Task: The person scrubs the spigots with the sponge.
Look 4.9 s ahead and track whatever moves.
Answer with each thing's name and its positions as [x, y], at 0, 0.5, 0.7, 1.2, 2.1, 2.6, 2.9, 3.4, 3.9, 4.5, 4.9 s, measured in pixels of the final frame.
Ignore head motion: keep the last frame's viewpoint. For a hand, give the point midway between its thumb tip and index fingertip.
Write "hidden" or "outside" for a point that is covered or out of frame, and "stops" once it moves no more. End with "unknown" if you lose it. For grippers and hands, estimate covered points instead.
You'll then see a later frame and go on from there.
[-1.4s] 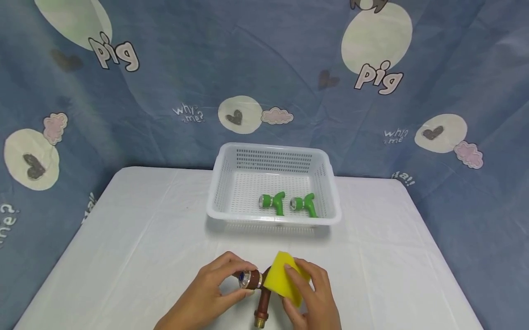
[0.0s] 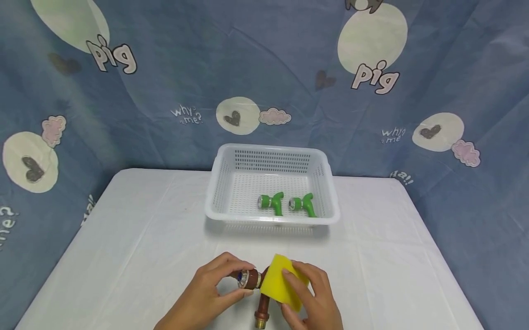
yellow sponge: [284, 281] [279, 282] [288, 275] [271, 293] [277, 288] [285, 277] [289, 274] [277, 285] [284, 281] [285, 276] [272, 290]
right hand: [274, 284] [269, 284] [277, 276] [263, 296] [269, 291] [274, 279] [277, 278] [267, 287] [272, 285] [275, 277] [265, 292]

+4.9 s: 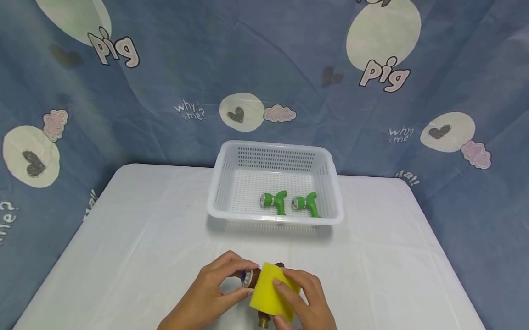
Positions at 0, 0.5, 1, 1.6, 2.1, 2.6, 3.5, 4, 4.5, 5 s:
brown spigot: [257, 280] [266, 286] [257, 280] [258, 279] [266, 285] [260, 283] [259, 281] [267, 284] [258, 282] [264, 285]
yellow sponge: [274, 291] [294, 273] [276, 290] [278, 291] [292, 277] [281, 292] [278, 293] [299, 274] [278, 289] [290, 282]
right hand: [267, 294] [282, 276] [267, 293] [270, 294] [281, 279] [273, 294] [269, 297] [288, 277] [270, 293] [280, 285]

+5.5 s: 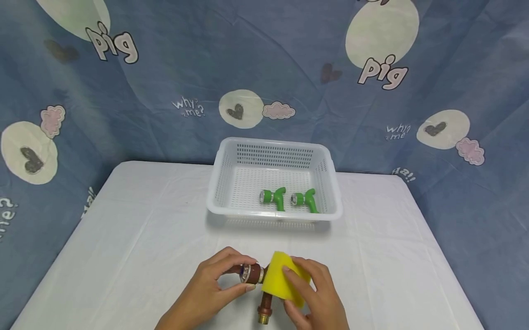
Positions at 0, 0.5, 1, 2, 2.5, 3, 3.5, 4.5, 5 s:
brown spigot: [262, 280] [260, 278] [264, 276] [263, 276] [262, 278] [263, 279] [268, 287] [265, 280] [254, 261]
yellow sponge: [286, 278] [281, 283] [296, 270] [302, 266] [294, 267] [306, 265] [298, 268] [302, 272] [280, 291]
left hand: [248, 273] [247, 273] [249, 274] [252, 281] [251, 281] [249, 277] [250, 280] [241, 268] [234, 260]
right hand: [276, 280] [271, 287] [284, 273] [287, 262] [281, 264] [294, 262] [287, 267] [292, 268] [271, 296]

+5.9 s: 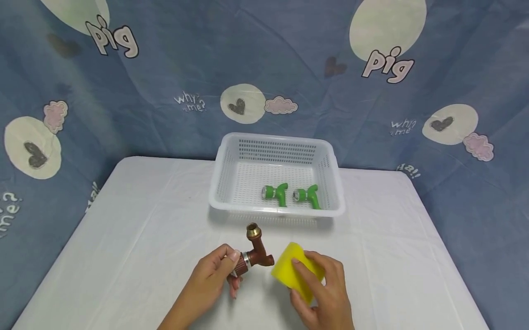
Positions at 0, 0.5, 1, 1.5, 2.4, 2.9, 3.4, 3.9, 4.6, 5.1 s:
brown spigot: [255, 256] [259, 263] [258, 262] [263, 269] [262, 264] [262, 263] [261, 260] [257, 258] [260, 257] [255, 251]
yellow sponge: [298, 271] [283, 268] [293, 271] [293, 261] [296, 267] [301, 265] [269, 287] [279, 283] [280, 276] [300, 263]
left hand: [233, 258] [244, 269] [239, 265] [243, 269] [242, 265] [242, 266] [244, 268] [238, 263] [242, 265] [237, 258]
right hand: [284, 273] [272, 272] [280, 271] [280, 262] [284, 267] [287, 264] [256, 293] [267, 291] [269, 282] [289, 264]

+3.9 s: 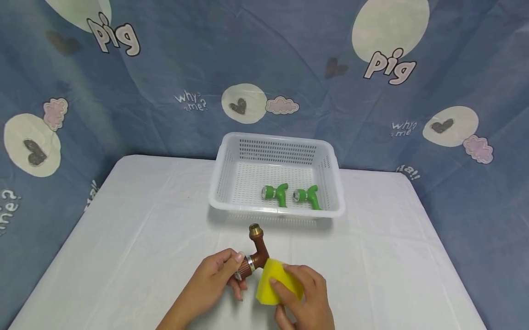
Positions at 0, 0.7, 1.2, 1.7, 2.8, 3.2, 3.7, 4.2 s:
brown spigot: [257, 258] [260, 257] [255, 251] [251, 229] [251, 188] stops
yellow sponge: [279, 283] [280, 276] [301, 264] [314, 266] [321, 267] [321, 266] [324, 268] [350, 275]
left hand: [238, 263] [242, 265] [237, 258] [235, 228] [237, 186] stops
right hand: [267, 291] [269, 282] [289, 265] [305, 268] [312, 267] [313, 268] [316, 266] [344, 269]

